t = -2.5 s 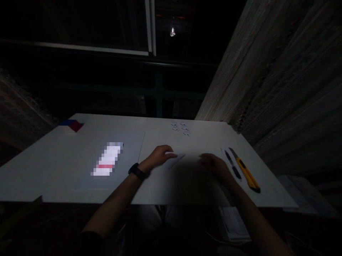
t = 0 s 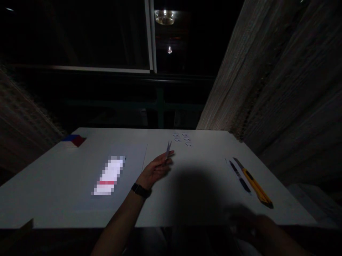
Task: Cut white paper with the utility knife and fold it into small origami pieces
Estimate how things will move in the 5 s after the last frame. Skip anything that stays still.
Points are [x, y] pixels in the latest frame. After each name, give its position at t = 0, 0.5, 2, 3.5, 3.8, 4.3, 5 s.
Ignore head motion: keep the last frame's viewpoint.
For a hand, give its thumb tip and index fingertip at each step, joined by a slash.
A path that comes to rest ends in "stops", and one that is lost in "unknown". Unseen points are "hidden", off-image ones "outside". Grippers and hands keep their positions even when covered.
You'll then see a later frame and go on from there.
folded white paper: [168, 151] [167, 154] [179, 158] [176, 155] [179, 154] [183, 152] [175, 156]
left hand: [166, 158]/[172, 153] [170, 163]/[173, 169] [178, 160]/[176, 152] [169, 155]/[169, 154] [171, 156]/[170, 153] [165, 151]/[164, 146] [169, 153]/[171, 153]

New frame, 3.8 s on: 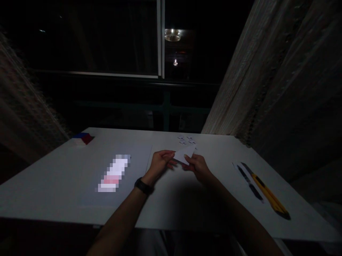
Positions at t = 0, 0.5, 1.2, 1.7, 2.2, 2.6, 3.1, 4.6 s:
folded white paper: [184, 154] [188, 153] [180, 156] [183, 159] [184, 160] [182, 161] [176, 159] [175, 160]
left hand: [176, 155]/[175, 153] [170, 150]/[169, 146] [175, 152]/[176, 153] [177, 157]/[176, 153] [179, 160]/[177, 153] [176, 155]/[174, 154] [170, 150]/[168, 154] [162, 145]/[162, 147]
right hand: [184, 155]/[184, 155] [192, 151]/[195, 156] [187, 155]/[182, 155] [187, 158]/[185, 151] [183, 159]/[183, 157] [187, 154]/[187, 153] [187, 154]/[197, 143] [184, 160]/[189, 146]

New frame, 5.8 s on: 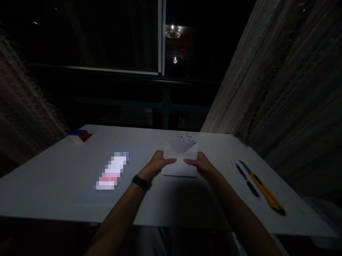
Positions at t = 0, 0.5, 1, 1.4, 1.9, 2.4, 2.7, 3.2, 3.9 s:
folded white paper: [180, 159] [181, 159] [180, 156] [175, 152] [175, 158] [179, 156] [177, 157] [181, 161] [180, 157]
left hand: [177, 161]/[176, 156] [175, 160]/[177, 156] [171, 150]/[173, 147] [170, 148]/[168, 150] [172, 150]/[168, 151] [176, 150]/[173, 145] [177, 153]/[175, 148] [179, 156]/[179, 149] [177, 153]/[177, 151]
right hand: [186, 162]/[184, 155] [189, 164]/[184, 154] [188, 158]/[186, 152] [185, 166]/[178, 152] [185, 154]/[180, 149] [185, 152]/[185, 156] [180, 156]/[182, 154] [187, 152]/[189, 152] [186, 144]/[186, 139]

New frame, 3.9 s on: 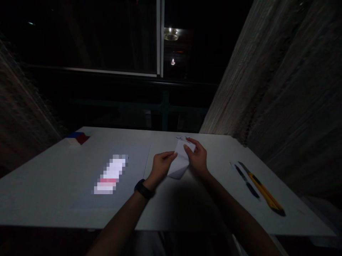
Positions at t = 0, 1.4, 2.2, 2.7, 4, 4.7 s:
right hand: [185, 146]/[186, 141] [178, 155]/[178, 151] [177, 154]/[178, 149] [177, 154]/[178, 150] stops

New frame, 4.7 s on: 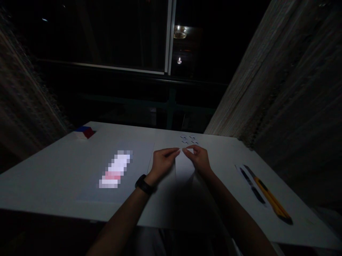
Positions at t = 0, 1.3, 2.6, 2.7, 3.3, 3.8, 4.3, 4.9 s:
folded white paper: [184, 164] [181, 164] [180, 160] [179, 160] [179, 155] [173, 162] stops
left hand: [179, 152]/[179, 149] [175, 150]/[174, 149] [172, 147]/[170, 145] [171, 146]/[170, 145] [175, 147]/[175, 152] [173, 149]/[178, 145] [173, 146]/[174, 147] [169, 144]/[169, 150]
right hand: [183, 151]/[185, 151] [185, 148]/[185, 155] [181, 151]/[184, 158] [181, 151]/[184, 158] [183, 149]/[184, 155] [176, 155]/[176, 160] [176, 155]/[177, 159] [176, 155]/[177, 162]

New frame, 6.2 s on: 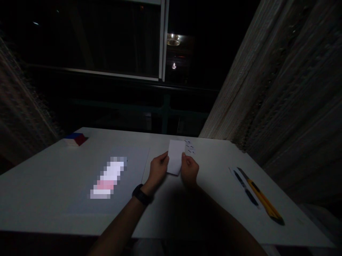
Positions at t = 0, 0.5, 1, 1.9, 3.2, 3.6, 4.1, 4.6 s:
left hand: [170, 157]/[171, 152] [168, 157]/[169, 151] [167, 155]/[166, 150] [168, 156]/[166, 150] [165, 153]/[164, 149] stops

